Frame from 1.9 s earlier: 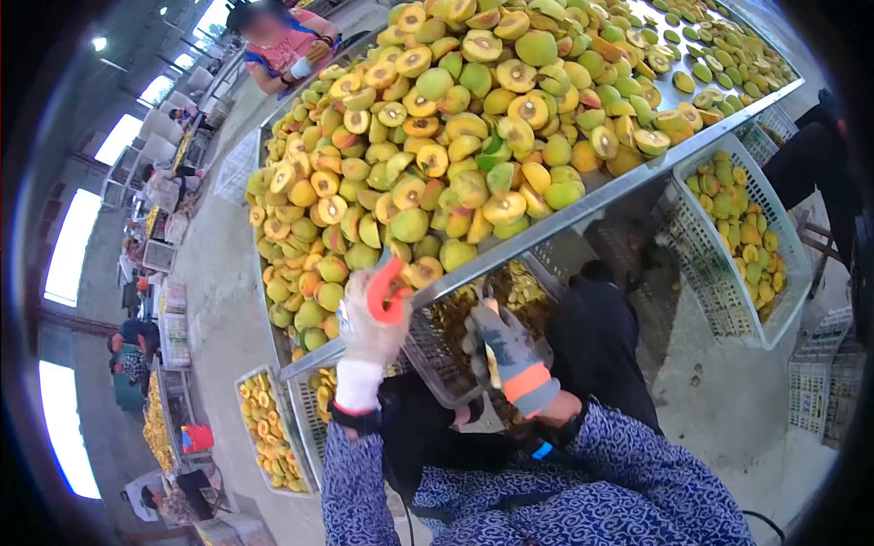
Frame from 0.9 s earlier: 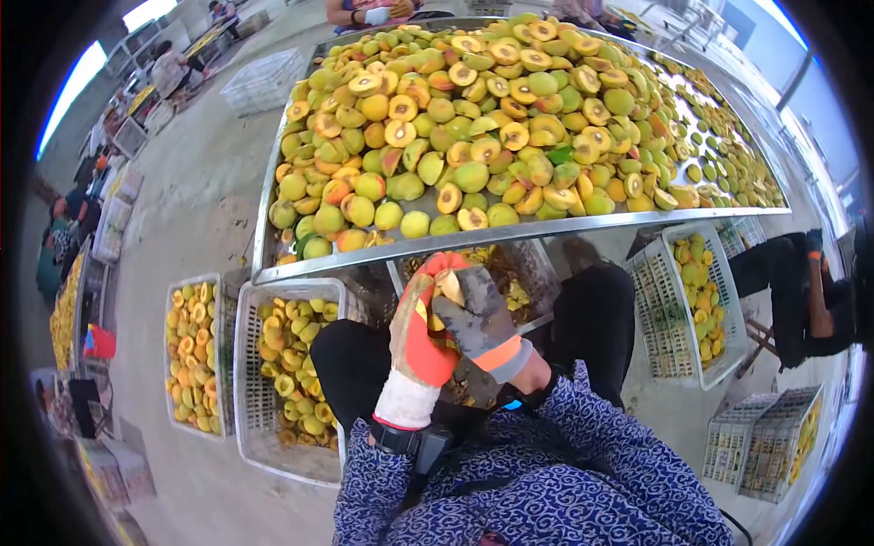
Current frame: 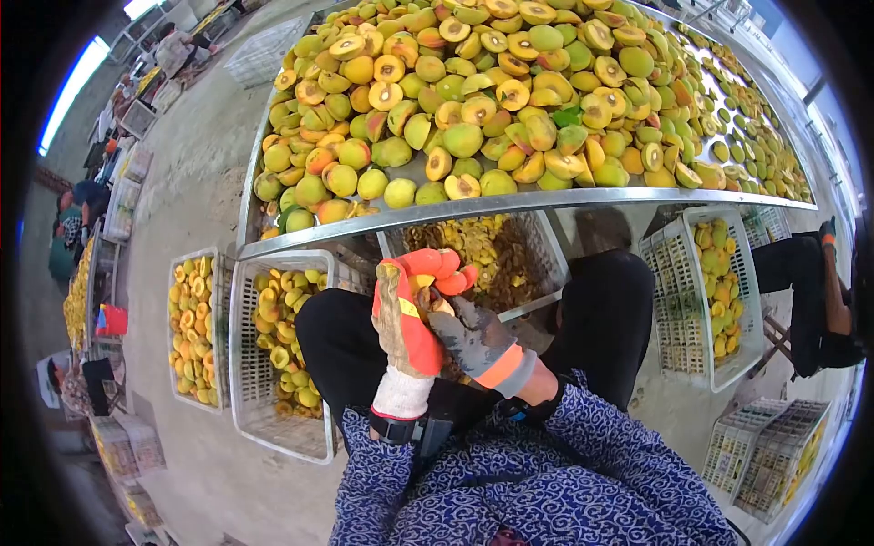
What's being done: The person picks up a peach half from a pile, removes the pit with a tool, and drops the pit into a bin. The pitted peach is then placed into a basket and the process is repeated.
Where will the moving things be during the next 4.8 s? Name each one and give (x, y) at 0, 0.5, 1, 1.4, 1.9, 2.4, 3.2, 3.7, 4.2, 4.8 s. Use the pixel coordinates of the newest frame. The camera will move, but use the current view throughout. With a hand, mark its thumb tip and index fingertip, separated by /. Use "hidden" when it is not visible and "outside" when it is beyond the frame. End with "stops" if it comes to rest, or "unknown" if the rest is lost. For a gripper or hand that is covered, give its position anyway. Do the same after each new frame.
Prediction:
metal pitting tool: (440, 304) (440, 319) (488, 307) (496, 276) (520, 265) (535, 254) (512, 269) (466, 296) (464, 307) (459, 300)
yellow peach half: (427, 296) (443, 308) (450, 263) hidden hidden hidden hidden hidden hidden hidden
yellow peach half: (438, 164) (438, 164) (438, 164) (438, 164) (434, 162) (487, 267) (461, 272) (447, 282) (452, 291) (462, 286)
left hand: (383, 269)/(427, 264) (431, 282)/(459, 293) (410, 219)/(448, 238) (307, 212)/(303, 199) (438, 147)/(431, 140) (457, 251)/(471, 226) (433, 250)/(459, 227) (414, 251)/(454, 241) (431, 257)/(465, 258) (476, 262)/(483, 261)
right hand: (430, 323)/(422, 305) (439, 349)/(428, 334) (506, 292)/(496, 326) (503, 264)/(488, 284) (529, 254)/(509, 274) (525, 262)/(505, 245) (484, 285)/(487, 265) (459, 317)/(461, 302) (458, 318)/(451, 299) (461, 320)/(447, 323)

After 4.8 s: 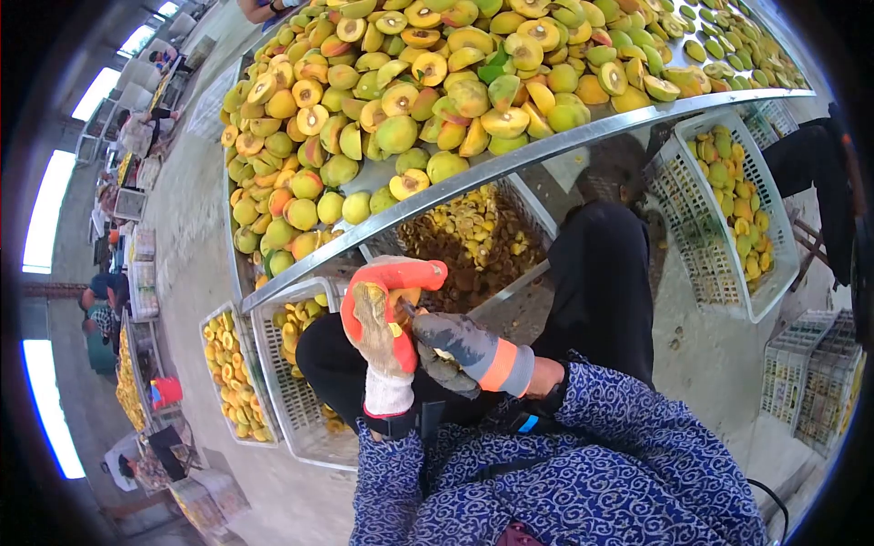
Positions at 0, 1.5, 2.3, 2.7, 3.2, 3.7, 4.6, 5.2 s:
metal pitting tool: (411, 313) (395, 326) (437, 256) (464, 240) (449, 253) (415, 296) (420, 309) (416, 308)
yellow peach half: (408, 183) (408, 183) (408, 183) (407, 179) (416, 281) (392, 286) (401, 298) (398, 300)
left hand: (381, 290)/(412, 273) (362, 302)/(409, 286) (325, 207)/(324, 192) (395, 173)/(383, 154) (411, 259)/(426, 233) (332, 271)/(381, 251) (350, 275)/(389, 269) (343, 282)/(381, 274)
right hand: (414, 334)/(408, 336) (413, 340)/(407, 360) (441, 249)/(430, 270) (463, 235)/(451, 259) (421, 269)/(430, 250) (417, 343)/(400, 301) (411, 324)/(405, 306) (406, 323)/(399, 298)

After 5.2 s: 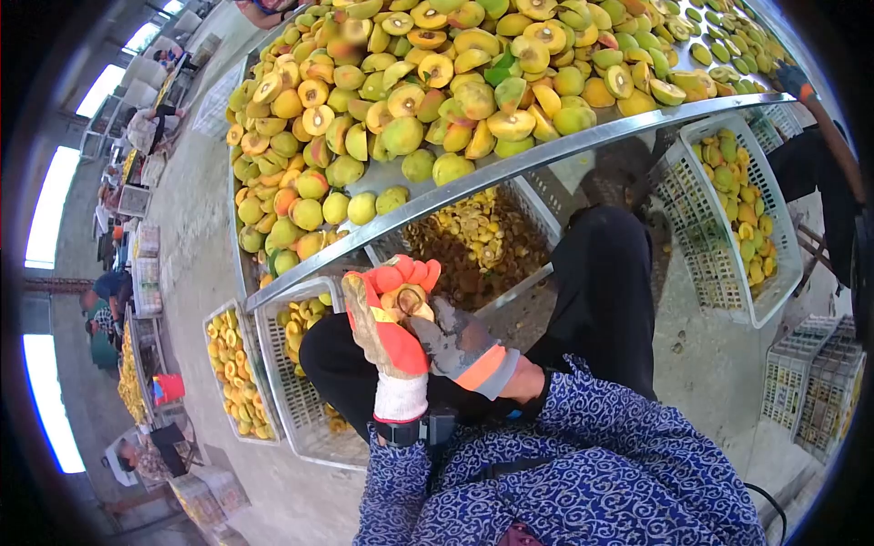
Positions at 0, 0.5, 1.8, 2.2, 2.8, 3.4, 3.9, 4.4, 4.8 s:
metal pitting tool: (421, 310) (413, 306) hidden hidden (433, 310) (424, 317) (430, 317) (421, 331) (435, 327)
yellow peach half: (403, 302) (392, 309) hidden hidden (413, 297) (416, 308) (419, 304) (416, 322) (257, 332)
left hand: (348, 283)/(386, 276) (358, 282)/(395, 285) (404, 284)/(423, 280) (425, 273)/(437, 277) (350, 263)/(411, 264) (379, 276)/(423, 280) (361, 267)/(412, 273) (364, 279)/(416, 302) (215, 306)/(250, 297)
right hand: (411, 324)/(403, 300) (420, 315)/(421, 344) (429, 320)/(426, 345) (422, 332)/(420, 329) (421, 326)/(412, 313) (410, 339)/(398, 322) (421, 333)/(416, 311) (423, 347)/(415, 357) (445, 308)/(417, 341)

